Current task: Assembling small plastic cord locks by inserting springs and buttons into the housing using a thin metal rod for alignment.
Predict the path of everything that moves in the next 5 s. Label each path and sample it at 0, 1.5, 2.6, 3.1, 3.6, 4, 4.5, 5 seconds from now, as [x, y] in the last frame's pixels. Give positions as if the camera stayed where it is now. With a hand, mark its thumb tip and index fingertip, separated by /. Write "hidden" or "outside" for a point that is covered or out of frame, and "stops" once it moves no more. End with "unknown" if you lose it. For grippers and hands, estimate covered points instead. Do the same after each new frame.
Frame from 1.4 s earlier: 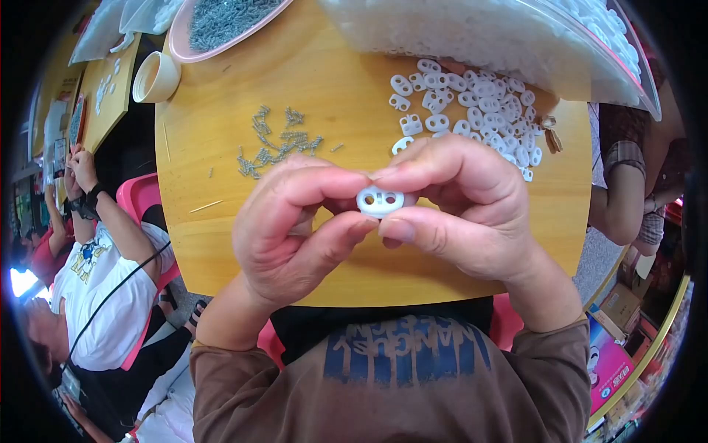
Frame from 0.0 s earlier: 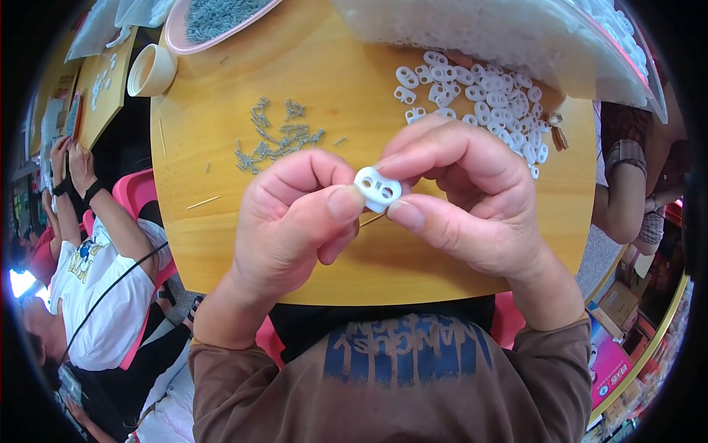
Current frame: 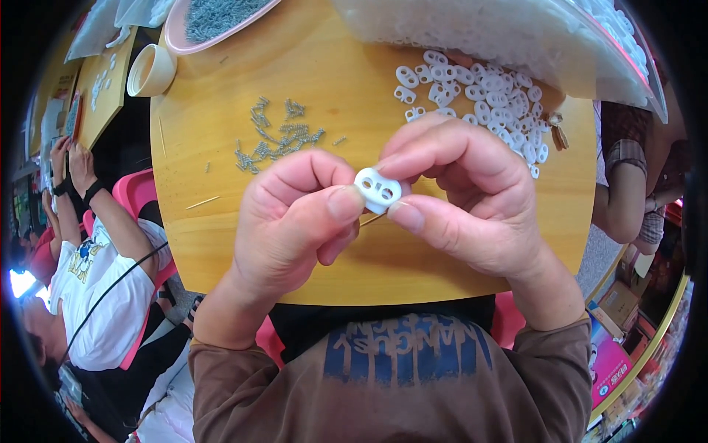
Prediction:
white plastic cord lock: [377, 189] [378, 200] [378, 197] [377, 197] [380, 195] [373, 210] [372, 223] [372, 209]
left hand: [346, 186]/[350, 198] [362, 211]/[359, 215] [397, 222]/[361, 187] [390, 208]/[359, 196] [394, 222]/[354, 207] [396, 222]/[355, 204] [397, 229]/[357, 208] [402, 225]/[355, 201]
right hand: [403, 215]/[386, 170] [392, 226]/[366, 179] [404, 186]/[372, 170] [396, 181]/[380, 173] [402, 179]/[383, 168] [391, 193]/[369, 176] [405, 209]/[370, 195] [393, 193]/[370, 182]

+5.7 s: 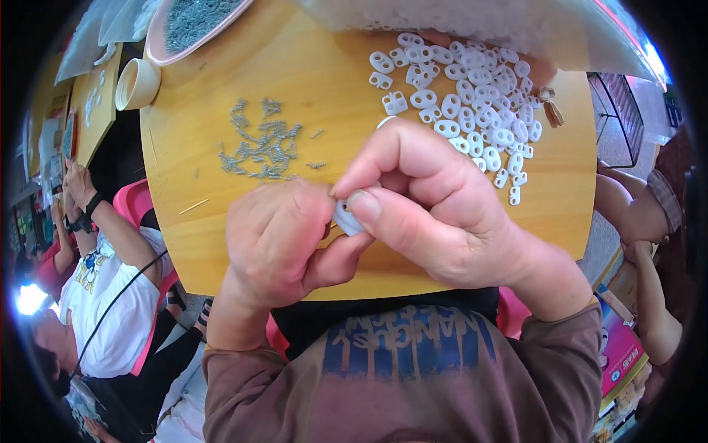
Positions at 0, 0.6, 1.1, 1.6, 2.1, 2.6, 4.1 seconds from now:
white plastic cord lock: [348, 217] outside hidden hidden hidden hidden [409, 144]
left hand: [375, 222]/[331, 210] [366, 225]/[334, 204] [374, 211]/[356, 207] [371, 211]/[352, 209] [370, 212]/[356, 211] [367, 209]/[351, 208] [385, 214]/[365, 212]
right hand: [361, 206]/[343, 194] outside outside unknown

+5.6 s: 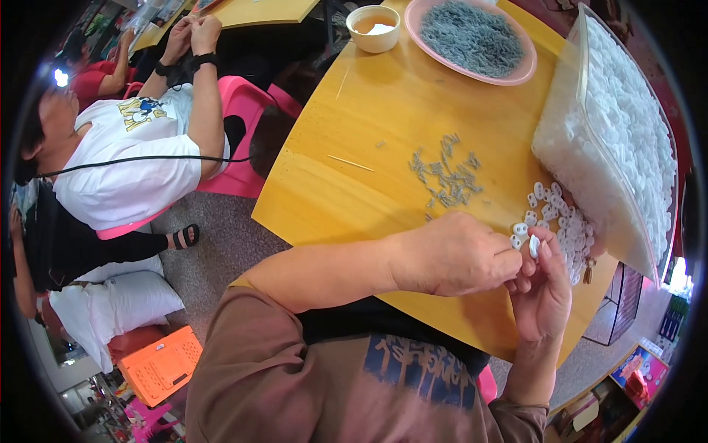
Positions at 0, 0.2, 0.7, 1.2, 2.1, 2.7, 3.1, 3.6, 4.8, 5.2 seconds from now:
white plastic cord lock: [534, 247] [529, 243] [516, 265] [511, 266] [522, 271] [508, 268] [511, 269] hidden hidden hidden
left hand: [501, 277]/[496, 265] [497, 276]/[494, 268] [503, 259]/[498, 258] [502, 255]/[495, 261] [503, 281]/[510, 260] [496, 282]/[498, 254] [493, 285]/[500, 257] [489, 278]/[496, 253] [485, 271]/[498, 264] [480, 263]/[492, 259]
right hand: [547, 245]/[535, 229] [539, 250]/[532, 223] [511, 283]/[519, 244] [504, 281]/[513, 249] [527, 279]/[533, 250] [523, 271]/[524, 258] [527, 273]/[527, 256] [604, 376]/[614, 356] [583, 424]/[594, 411] [585, 437]/[587, 429]

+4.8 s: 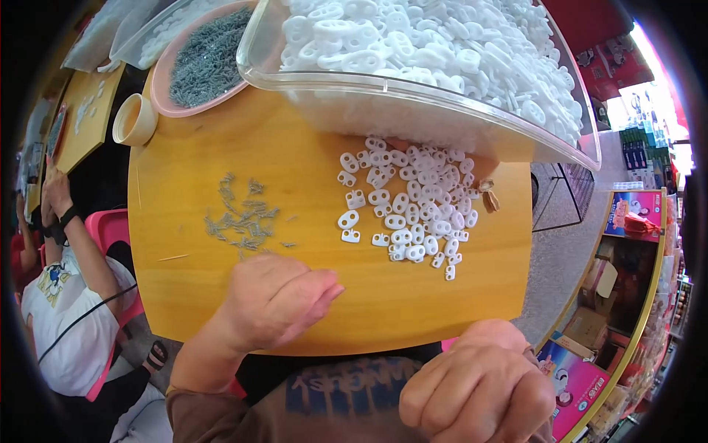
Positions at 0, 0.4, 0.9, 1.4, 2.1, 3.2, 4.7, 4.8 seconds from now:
white plastic cord lock: hidden hidden [377, 310] [328, 274] [321, 284] [408, 222] [393, 243] [388, 245]
left hand: [331, 288]/[327, 281] [320, 283]/[320, 278] [326, 287]/[322, 283] [312, 281]/[317, 274] [297, 293]/[306, 298] [303, 282]/[312, 267] [301, 269]/[298, 251] [314, 285]/[329, 264]
right hand: outside outside [397, 339]/[402, 292] [340, 291]/[330, 252] [339, 292]/[324, 256] [440, 233]/[408, 191] [420, 251]/[396, 210] [414, 259]/[395, 214]

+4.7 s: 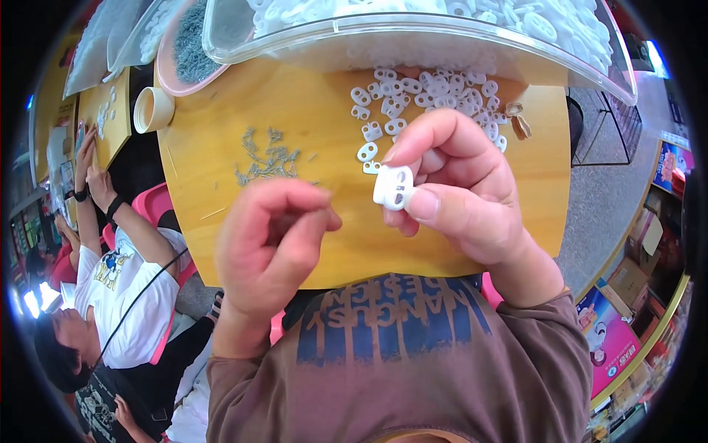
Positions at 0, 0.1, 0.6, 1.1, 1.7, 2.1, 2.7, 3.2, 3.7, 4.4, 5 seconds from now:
white plastic cord lock: [394, 187] [389, 189] [392, 200] [388, 201] [415, 198] [388, 187] [371, 199] [395, 205] [393, 212] [392, 211] [373, 230]
thin toothpick-like rod: hidden [358, 216] [372, 223] [379, 217] hidden hidden hidden hidden [364, 237] [334, 190] hidden
left hand: [320, 213]/[314, 198] [331, 228]/[336, 210] [338, 235]/[357, 214] [344, 227]/[363, 212] [375, 253]/[389, 227] [360, 243]/[354, 216] [340, 250]/[330, 237] [365, 240]/[355, 233] [339, 246]/[334, 239] [296, 217]/[311, 193] [355, 238]/[346, 240]
right hand: [421, 195]/[397, 152] [415, 203]/[396, 156] [409, 216]/[396, 168] [403, 221]/[391, 176] [418, 217]/[420, 179] [393, 208]/[394, 163] [376, 221]/[376, 180] [395, 224]/[401, 188] [398, 238]/[404, 200] [394, 231]/[396, 196] [372, 246]/[368, 210]

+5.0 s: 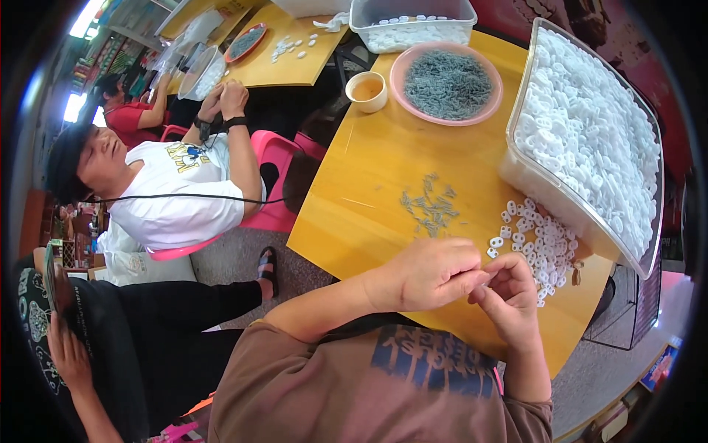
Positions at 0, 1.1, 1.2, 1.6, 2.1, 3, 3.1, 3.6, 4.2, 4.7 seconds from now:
white plastic cord lock: [482, 285] [485, 296] [488, 298] [492, 296] [485, 293] [491, 291] [492, 290] [490, 282] [474, 276] [513, 263]
thin toothpick-like rod: hidden hidden hidden hidden hidden [495, 266] [495, 265] hidden hidden [456, 272]
left hand: [482, 280]/[468, 280] [480, 283]/[467, 291] [482, 283]/[469, 291] [486, 281]/[475, 290] [481, 289]/[472, 291] [485, 292]/[475, 283] [484, 292]/[474, 284] [481, 285]/[470, 287] [459, 259]/[444, 276] [441, 280]/[443, 284]
right hand: [475, 294]/[488, 271] [476, 307]/[497, 278] [479, 311]/[500, 282] [482, 311]/[503, 284] [480, 304]/[496, 282] [490, 310]/[498, 277] [497, 309]/[499, 279] [497, 296]/[493, 280] [494, 282]/[486, 273] [521, 271]/[510, 253]

